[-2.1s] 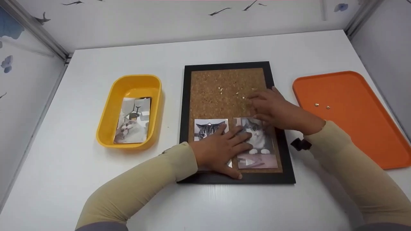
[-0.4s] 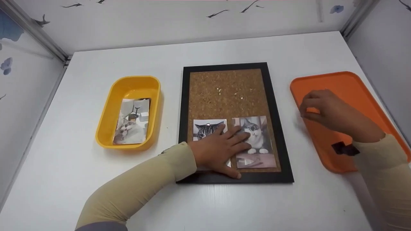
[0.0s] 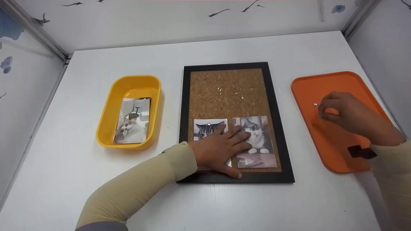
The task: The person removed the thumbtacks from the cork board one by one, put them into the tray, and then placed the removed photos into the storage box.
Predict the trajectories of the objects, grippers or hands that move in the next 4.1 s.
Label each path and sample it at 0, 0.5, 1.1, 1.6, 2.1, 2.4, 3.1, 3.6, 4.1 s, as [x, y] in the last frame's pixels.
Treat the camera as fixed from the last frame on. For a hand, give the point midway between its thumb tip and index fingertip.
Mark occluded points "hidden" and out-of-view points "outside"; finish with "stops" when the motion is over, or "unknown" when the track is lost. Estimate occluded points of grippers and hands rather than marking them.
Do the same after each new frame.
gold metal thumbtack: [320, 116] [335, 114] stops
right hand: [321, 120] [337, 117] [336, 119] [338, 118] [317, 114] [304, 117] [275, 120] [265, 121] [261, 120]

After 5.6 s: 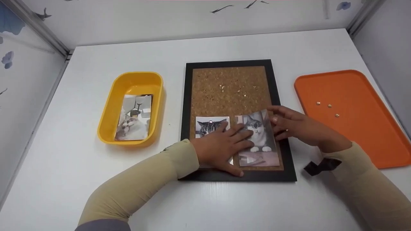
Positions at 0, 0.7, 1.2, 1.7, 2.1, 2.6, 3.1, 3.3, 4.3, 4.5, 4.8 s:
grey and white cat photo: [257, 139] [256, 139] [257, 138] [256, 138] [256, 138] [256, 138] [256, 137] [256, 137] [258, 127] [255, 122] [243, 112]
left hand: [252, 159] [252, 159] [246, 152] [192, 124] [115, 116] [116, 119] [119, 122] stops
right hand: [270, 115] [267, 127] [269, 127] [268, 126] [269, 127] [268, 127] [269, 128] [270, 128] [273, 116] [271, 112] [260, 102]

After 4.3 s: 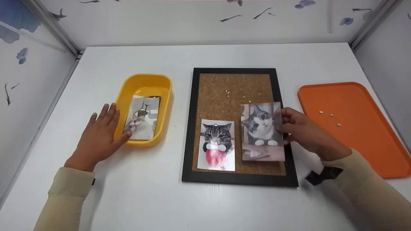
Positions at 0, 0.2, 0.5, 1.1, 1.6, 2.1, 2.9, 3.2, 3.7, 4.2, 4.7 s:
grey and white cat photo: [262, 132] [259, 127] [248, 117] [219, 104] [200, 98] [188, 99] [178, 100] [177, 100] [163, 102] [156, 102] [148, 102]
right hand: [277, 123] [275, 118] [265, 108] [238, 96] [219, 90] [206, 91] [195, 92] [194, 92] [180, 94] [172, 94] [164, 94]

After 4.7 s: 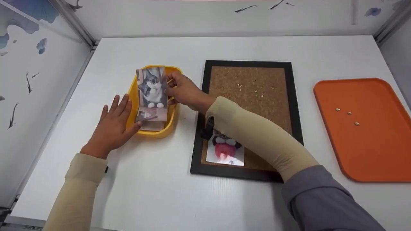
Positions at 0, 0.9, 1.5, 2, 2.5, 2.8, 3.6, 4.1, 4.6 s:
grey and white cat photo: [152, 95] [145, 98] [144, 102] [146, 105] [143, 103] [144, 102] [150, 104] [153, 108] [153, 108]
right hand: [168, 88] [159, 93] [157, 97] [152, 98] [146, 104] [149, 105] [160, 110] [191, 94] [225, 105]

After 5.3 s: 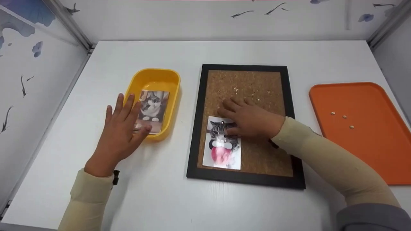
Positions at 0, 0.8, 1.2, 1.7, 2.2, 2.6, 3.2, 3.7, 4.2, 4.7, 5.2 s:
left hand: [150, 115] [218, 152] [226, 159] [227, 159] unknown

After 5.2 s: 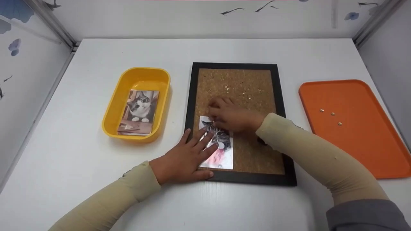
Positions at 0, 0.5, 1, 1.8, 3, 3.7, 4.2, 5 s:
gold metal thumbtack: [214, 121] [214, 121] [214, 122] [215, 121] [216, 121] [220, 120] [226, 119] [253, 117]
right hand: [215, 123] [215, 123] [216, 123] [217, 125] [219, 124] [223, 125] [229, 121] [257, 118]

